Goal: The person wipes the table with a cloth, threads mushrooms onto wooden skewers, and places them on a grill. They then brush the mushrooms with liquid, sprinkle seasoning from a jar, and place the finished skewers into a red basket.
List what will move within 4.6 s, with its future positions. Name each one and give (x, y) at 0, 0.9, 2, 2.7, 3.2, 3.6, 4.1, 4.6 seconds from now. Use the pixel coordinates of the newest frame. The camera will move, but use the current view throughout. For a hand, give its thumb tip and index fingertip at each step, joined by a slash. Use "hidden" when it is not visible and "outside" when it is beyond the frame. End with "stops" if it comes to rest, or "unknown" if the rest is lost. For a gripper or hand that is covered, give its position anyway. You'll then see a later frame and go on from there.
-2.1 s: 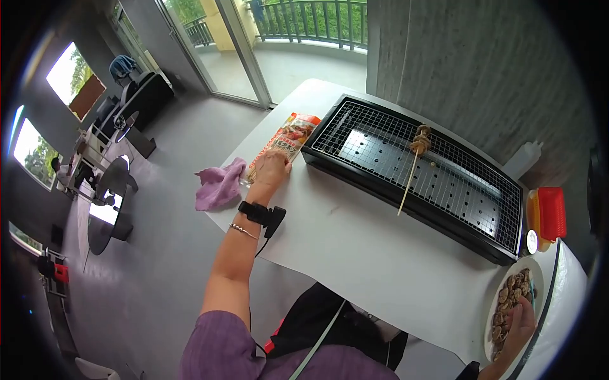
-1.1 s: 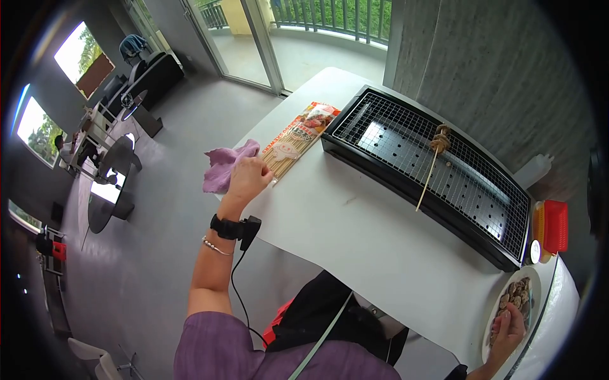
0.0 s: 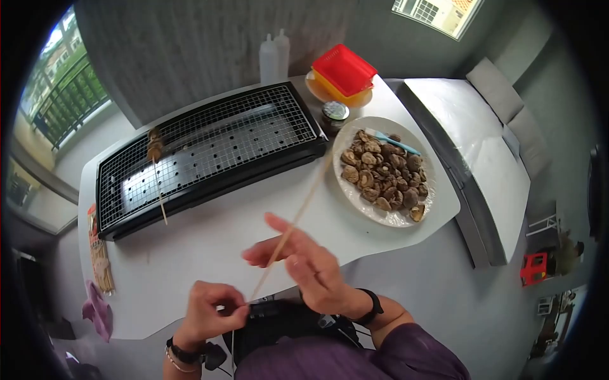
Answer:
wooden skewer: (287, 233) (429, 226) (421, 224) (425, 226) (425, 226) (422, 226) (424, 224) (404, 230)
left hand: (246, 310)/(240, 309) (376, 160)/(373, 151) (400, 163)/(405, 156) (396, 145)/(396, 139) (402, 184)/(409, 179) (406, 174)/(409, 163) (388, 197)/(401, 188) (384, 175)/(387, 163)
right hand: (293, 256)/(274, 220) (428, 238)/(418, 231) (422, 238)/(413, 231) (424, 240)/(415, 233) (425, 239)/(417, 232) (423, 237)/(413, 232) (423, 238)/(415, 230) (406, 246)/(402, 232)

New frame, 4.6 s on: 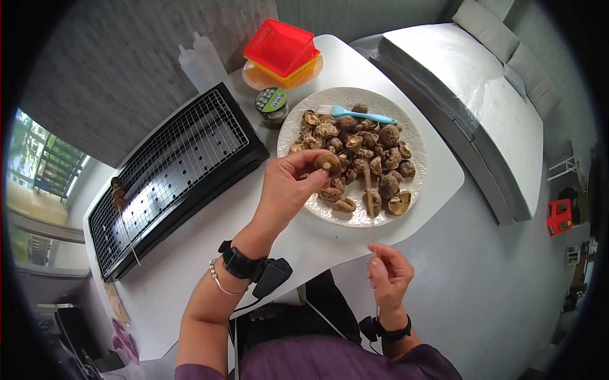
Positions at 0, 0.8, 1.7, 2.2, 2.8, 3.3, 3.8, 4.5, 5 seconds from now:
wooden skewer: (372, 237) (383, 240) (358, 244) (356, 254) (362, 259) (377, 250) (372, 249) (353, 258) (352, 263)
pale shiitake mushroom: (346, 204) (350, 206) (332, 178) (340, 190) (353, 206) (373, 206) (367, 208) (342, 217) (338, 221)
brown shiitake mushroom: (327, 162) hidden hidden (341, 176) (341, 176) (341, 176) (347, 173) (332, 199) (320, 199)
left hand: (328, 174)/(333, 155) (345, 220)/(349, 211) (325, 191)/(318, 173) (326, 200)/(326, 188) (341, 219)/(344, 208) (333, 197)/(333, 182) (337, 182)/(347, 162) (322, 207)/(333, 183) (316, 206)/(321, 188)
right hand: (376, 258)/(370, 240) (382, 257)/(377, 240) (361, 269)/(358, 247) (360, 272)/(352, 252) (365, 275)/(355, 255) (377, 263)/(370, 244) (374, 262)/(367, 242) (357, 268)/(350, 245) (353, 273)/(346, 250)

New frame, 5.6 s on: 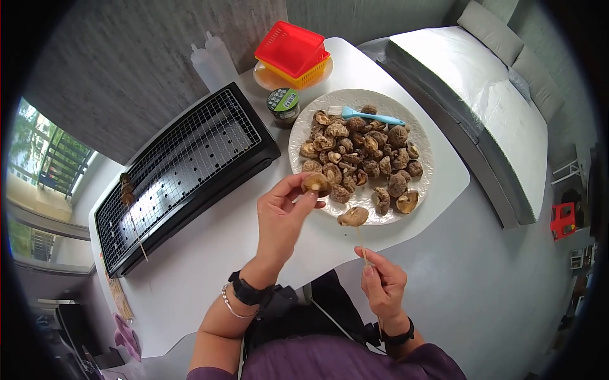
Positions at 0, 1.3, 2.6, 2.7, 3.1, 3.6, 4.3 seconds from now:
wooden skewer: (365, 258) (358, 267) (401, 252) (406, 251) (406, 251) (417, 250) (411, 252)
pale shiitake mushroom: (353, 218) (349, 246) (397, 229) (407, 230) (407, 231) (418, 231) (413, 231)
brown shiitake mushroom: (316, 184) (330, 207) (390, 214) (400, 216) (400, 218) (414, 218) (408, 219)
left hand: (317, 198)/(319, 180) (321, 216)/(322, 199) (334, 220)/(336, 197) (324, 206)/(325, 188) (341, 202)/(343, 188) (353, 195)/(359, 181) (358, 197)/(356, 183)
right hand: (366, 267)/(359, 248) (353, 263)/(351, 255) (392, 249)/(390, 242) (403, 249)/(401, 241) (405, 250)/(402, 241) (415, 249)/(411, 237) (410, 249)/(407, 238)

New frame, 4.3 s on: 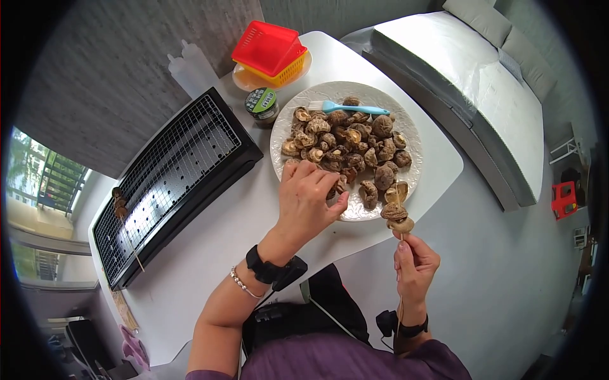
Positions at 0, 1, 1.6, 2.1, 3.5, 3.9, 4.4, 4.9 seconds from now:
wooden skewer: (402, 247) (394, 244) (375, 245) (366, 243) hidden (361, 262) (346, 255) (350, 258)
pale shiitake mushroom: (402, 225) (393, 224) (369, 224) (357, 220) hidden (356, 243) (341, 230) (346, 244)
brown shiitake mushroom: (395, 213) (385, 211) (360, 212) (348, 207) hidden (345, 233) (327, 217) (327, 219)
small shiitake mushroom: hidden hidden (345, 169) (342, 176) (346, 221) (342, 219) (322, 203) (322, 203)
left hand: (341, 194)/(338, 179) (353, 203)/(353, 181) (329, 166)/(346, 152) (335, 181)/(334, 160) (334, 233)/(339, 218) (326, 233)/(331, 216) (324, 230)/(313, 191) (314, 218)/(317, 196)
right hand: (400, 244)/(396, 233) (394, 240)/(388, 229) (371, 242)/(365, 233) (360, 240)/(354, 230) unknown

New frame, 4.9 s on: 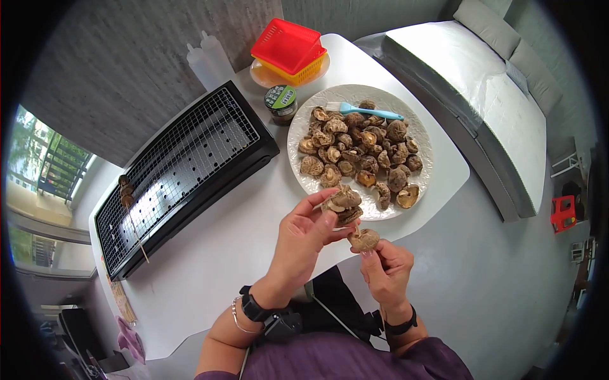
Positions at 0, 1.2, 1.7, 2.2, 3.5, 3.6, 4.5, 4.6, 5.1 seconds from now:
wooden skewer: (366, 255) (342, 253) (327, 249) (269, 248) (252, 256) (251, 256) (154, 208) (155, 209) (153, 215)
pale shiitake mushroom: (364, 240) (317, 221) (315, 225) (248, 244) (232, 239) (231, 238) (131, 180) (133, 180) (131, 184)
brown shiitake mushroom: (347, 215) (301, 205) (291, 200) (228, 210) (220, 206) (221, 208) (131, 171) stops
small shiitake mushroom: (344, 199) (298, 188) (286, 182) (223, 191) (220, 186) (221, 187) (131, 163) stops
left hand: (338, 213)/(339, 192) (290, 189)/(296, 173) (302, 219)/(315, 213) (261, 250)/(264, 221) (224, 237)/(249, 225) (220, 236)/(247, 224) (144, 294)/(137, 278) (144, 296)/(138, 280) (144, 297)/(139, 284)
right hand: (363, 249)/(354, 249) (349, 261)/(335, 257) (334, 261)/(322, 253) (279, 269)/(269, 247) (261, 266)/(251, 243) (262, 268)/(251, 242) (143, 195)/(144, 187) (144, 195)/(146, 186) (143, 202)/(143, 187)

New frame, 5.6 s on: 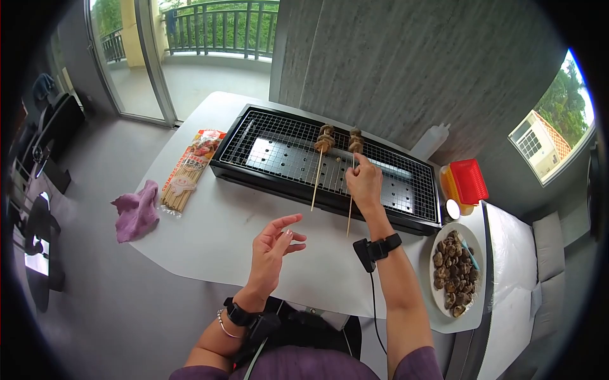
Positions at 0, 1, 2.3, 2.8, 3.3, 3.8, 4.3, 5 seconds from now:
orange packet of wooden skewers: (191, 170) (191, 164) (251, 251) (244, 248) (179, 160) (199, 146) (242, 193) (242, 193)
wooden skewer: hidden hidden hidden (348, 217) (423, 279) (414, 281) (455, 310) (447, 313)
left hand: (289, 230)/(297, 218) (193, 171)/(181, 166) (234, 267)/(234, 249) (228, 253)/(226, 245) (181, 152)/(181, 153) (195, 142)/(194, 135) (448, 240)/(452, 236) (449, 248)/(452, 246)
right hand: (350, 171)/(354, 155) (369, 234)/(370, 224) (307, 227)/(308, 223) (418, 197)/(403, 198) (464, 273)/(454, 270) (405, 279)/(402, 278) (452, 314)/(452, 305) (444, 318)/(447, 309)

